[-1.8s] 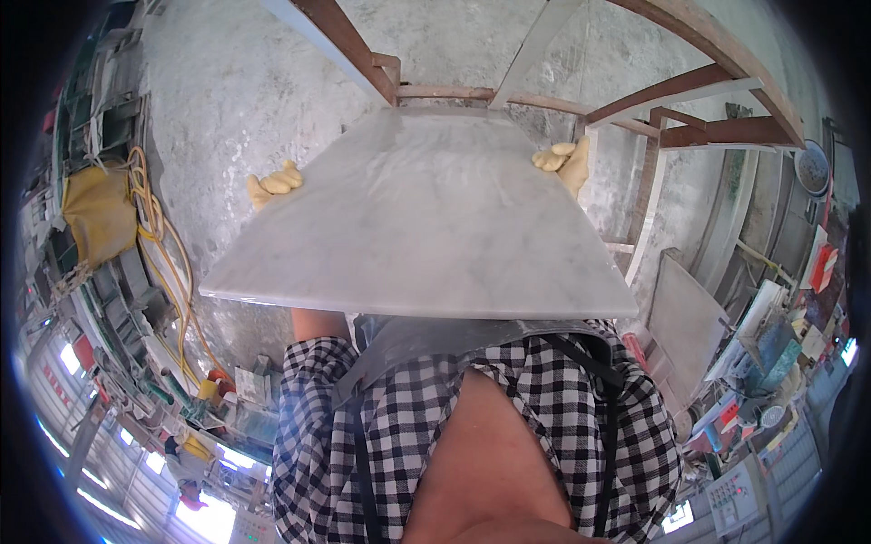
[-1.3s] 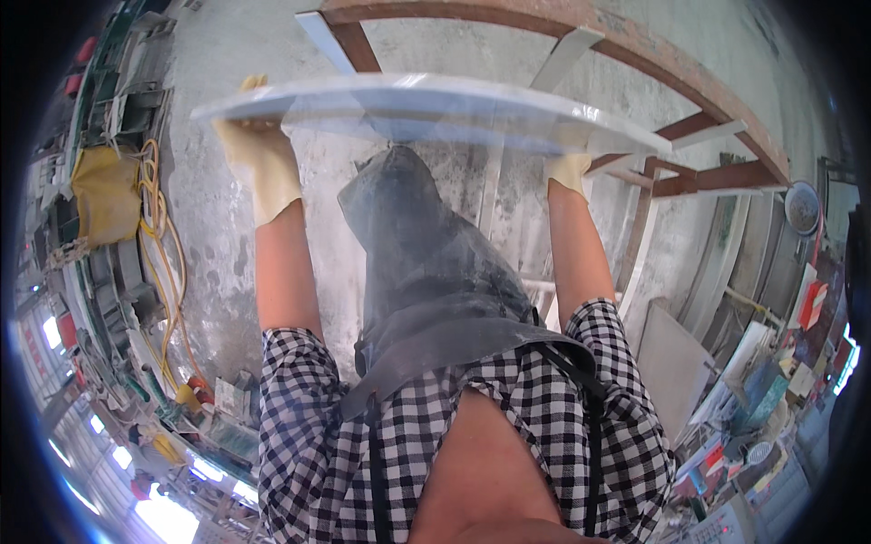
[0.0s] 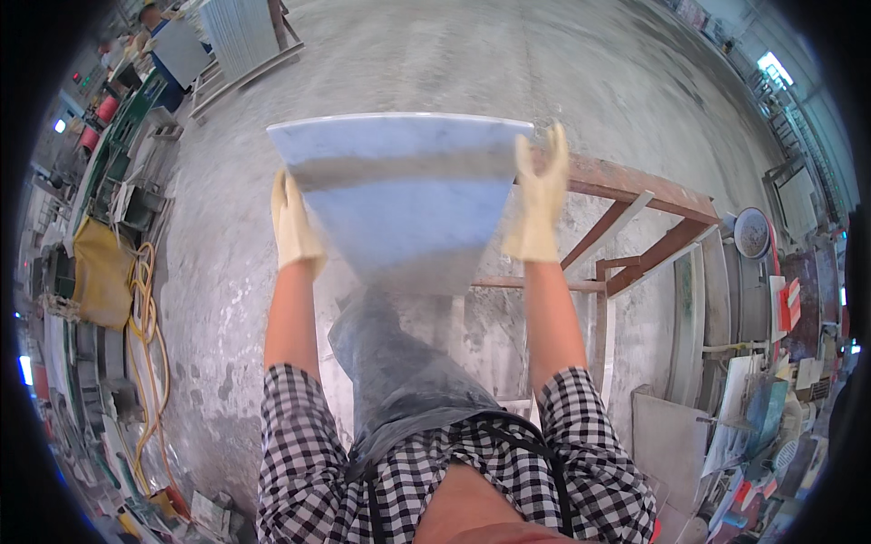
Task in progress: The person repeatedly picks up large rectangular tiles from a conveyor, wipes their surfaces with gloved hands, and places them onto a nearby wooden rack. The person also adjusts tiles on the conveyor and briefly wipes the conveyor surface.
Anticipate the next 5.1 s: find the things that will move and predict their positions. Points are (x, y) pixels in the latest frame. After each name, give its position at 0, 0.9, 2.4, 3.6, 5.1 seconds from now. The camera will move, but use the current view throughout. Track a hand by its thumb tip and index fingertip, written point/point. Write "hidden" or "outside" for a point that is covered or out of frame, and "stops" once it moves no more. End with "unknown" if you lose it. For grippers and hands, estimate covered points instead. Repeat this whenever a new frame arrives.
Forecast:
large grey marble tile: (406, 204) (398, 197) (391, 215) stops
left hand: (305, 204)/(288, 174) (299, 390)/(300, 387) (398, 528)/(393, 524) outside outside
right hand: (519, 144)/(552, 131) (527, 108)/(518, 103) (481, 333)/(484, 329) (429, 532)/(413, 523) outside

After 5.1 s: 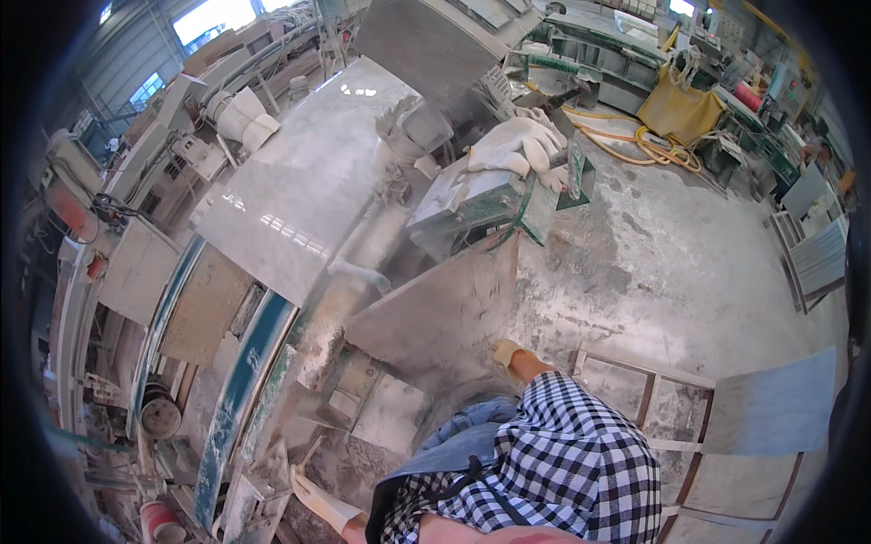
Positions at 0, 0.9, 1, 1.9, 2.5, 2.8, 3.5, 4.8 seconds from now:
left hand: (297, 477)/(295, 467) (249, 429)/(237, 423) (249, 428)/(238, 423) (240, 428)/(230, 425) (240, 425)/(229, 423) (238, 423)/(227, 418) (236, 416)/(225, 412) (239, 427)/(229, 425)
right hand: (481, 354)/(485, 350) (464, 430)/(471, 424) (469, 432)/(477, 427) (463, 427)/(469, 423) stops

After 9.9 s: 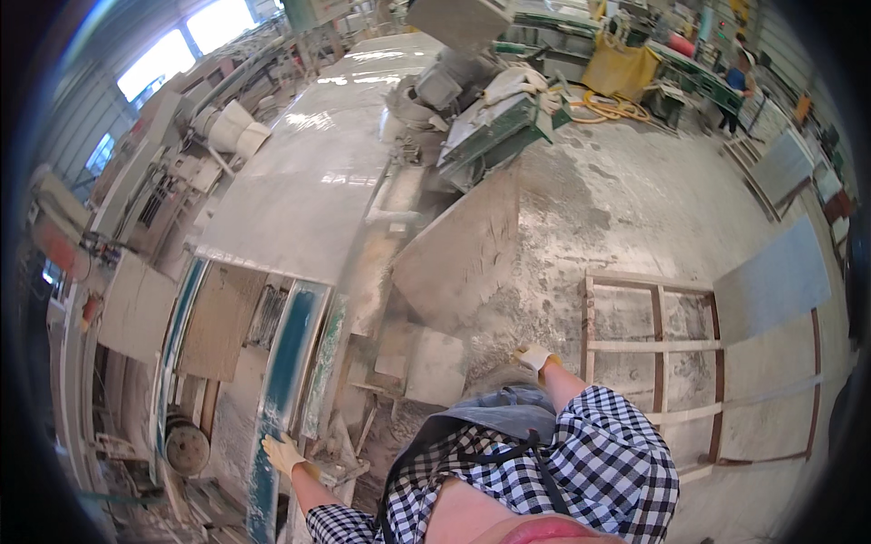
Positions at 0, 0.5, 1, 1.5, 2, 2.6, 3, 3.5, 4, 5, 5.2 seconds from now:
left hand: (281, 433)/(265, 436) (286, 434)/(268, 436) (286, 435)/(270, 437) (288, 435)/(271, 438) (285, 437)/(269, 439) (286, 438)/(268, 441) (285, 440)/(267, 443) (284, 441)/(266, 444) (280, 444)/(266, 447) (341, 283)/(326, 265) (341, 285)/(327, 266)
right hand: (510, 354)/(512, 355) (515, 354)/(517, 358) (518, 354)/(518, 356) (517, 351)/(517, 352) (515, 353)/(514, 353) (522, 346)/(524, 346) (522, 350)/(522, 350) (523, 348)/(523, 349) (522, 354)/(524, 355) (364, 204)/(360, 201) (353, 193)/(351, 189)

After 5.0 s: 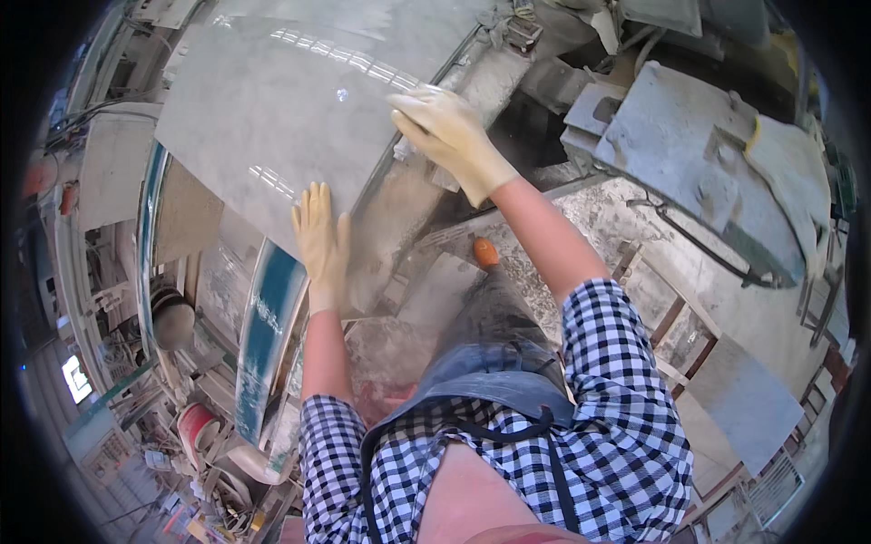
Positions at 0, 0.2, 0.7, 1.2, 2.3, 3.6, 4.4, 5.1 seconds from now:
large grey marble tile: (279, 129) (279, 129) (279, 129) (279, 129) (279, 129) (279, 129) (279, 129) (261, 137)
left hand: (342, 215)/(323, 184) (342, 221)/(324, 190) (348, 231)/(329, 197) (380, 142)/(357, 112) (454, 48)/(419, 22) (369, 154)/(345, 124) (220, 260)/(226, 242) (257, 176)/(281, 172)
right hand: (401, 118)/(395, 103) (387, 81)/(385, 66) (417, 34)/(413, 12) (429, 152)/(439, 143) (426, 171)/(442, 162) (428, 160)/(445, 162) (311, 257)/(305, 239) (292, 317)/(277, 303)

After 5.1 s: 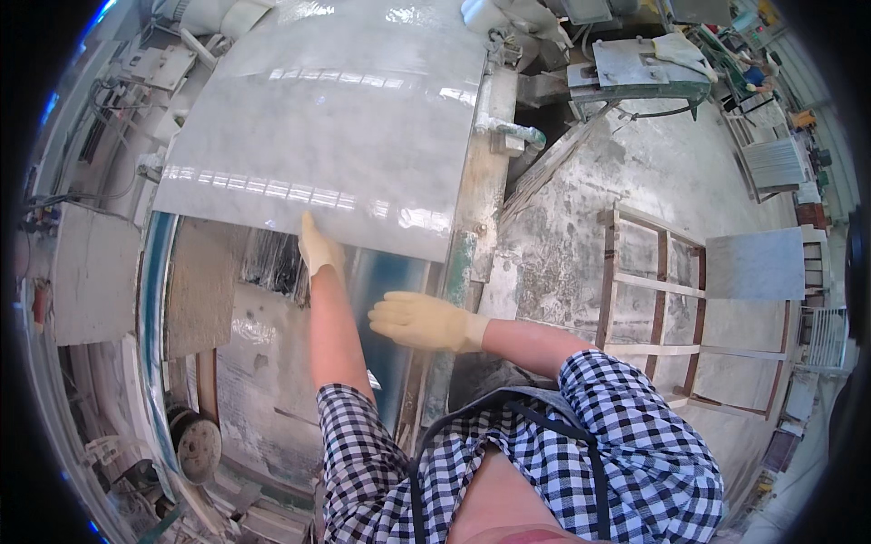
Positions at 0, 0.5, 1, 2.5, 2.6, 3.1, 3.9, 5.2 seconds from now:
large grey marble tile: (324, 152) (324, 156) (309, 166) (312, 159) (314, 159) (315, 157) (313, 161) (321, 167)
left hand: (302, 213)/(321, 213) (301, 217)/(319, 217) (305, 216)/(316, 219) (307, 222)/(326, 229) (310, 222)/(324, 231) (310, 228)/(318, 229) (301, 231)/(322, 234) (285, 237)/(300, 234)
right hand: (396, 336)/(376, 324) (397, 333)/(378, 321) (404, 333)/(379, 324) (406, 334)/(380, 328) (407, 334)/(380, 329) (409, 336)/(381, 330) (406, 341)/(382, 333) (400, 345)/(373, 343)

